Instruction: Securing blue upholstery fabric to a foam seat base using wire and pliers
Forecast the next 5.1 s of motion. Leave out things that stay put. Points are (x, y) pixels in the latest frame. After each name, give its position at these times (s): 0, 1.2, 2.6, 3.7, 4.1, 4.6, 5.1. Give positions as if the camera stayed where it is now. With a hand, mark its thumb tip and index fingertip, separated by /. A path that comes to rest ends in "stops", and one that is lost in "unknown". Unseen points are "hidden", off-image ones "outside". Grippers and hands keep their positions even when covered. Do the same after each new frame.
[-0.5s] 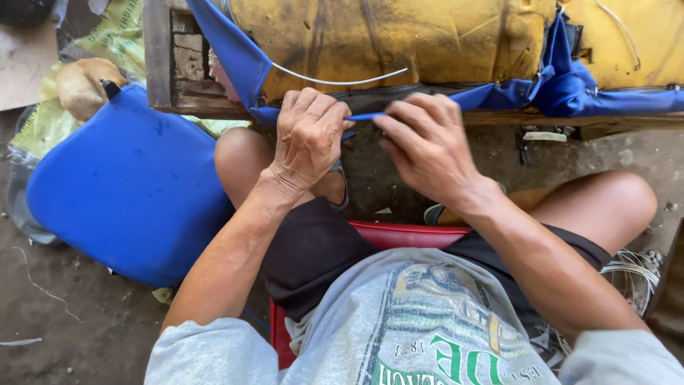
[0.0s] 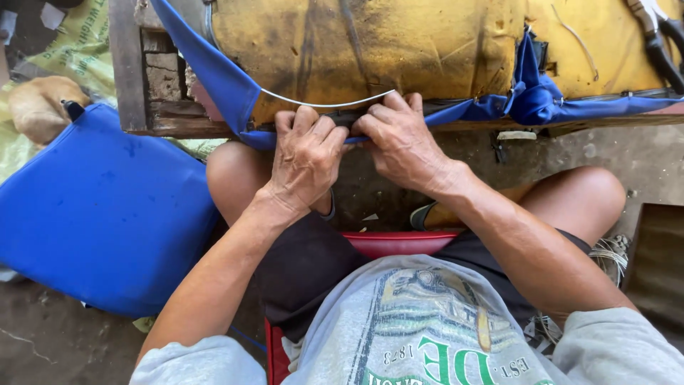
blue upholstery fabric: (355, 139) (377, 131) (386, 124) (383, 130) (387, 124) (408, 117) (399, 122)
short piece of wire: (578, 40) (578, 40) (578, 40) (578, 40) (578, 40) (578, 40) (483, 120)
left hand: (353, 142)/(341, 139) (372, 129)/(364, 136) (373, 123)/(375, 101) (369, 122)/(372, 111) (377, 126)/(373, 112) (379, 115)/(370, 116) (382, 120)/(378, 113)
right hand: (354, 143)/(360, 134) (376, 135)/(387, 130) (404, 120)/(391, 101) (405, 125)/(393, 112) (400, 128)/(394, 107) (467, 102)/(472, 81) unknown

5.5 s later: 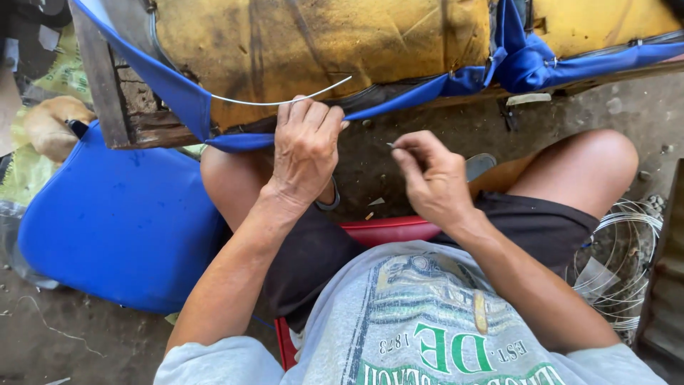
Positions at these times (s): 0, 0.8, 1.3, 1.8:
short piece of wire: (404, 152) (364, 168) (362, 172) (361, 176)
right hand: (401, 147)/(396, 142) (354, 127)/(357, 134) (352, 122)/(354, 128) (350, 120)/(355, 130)

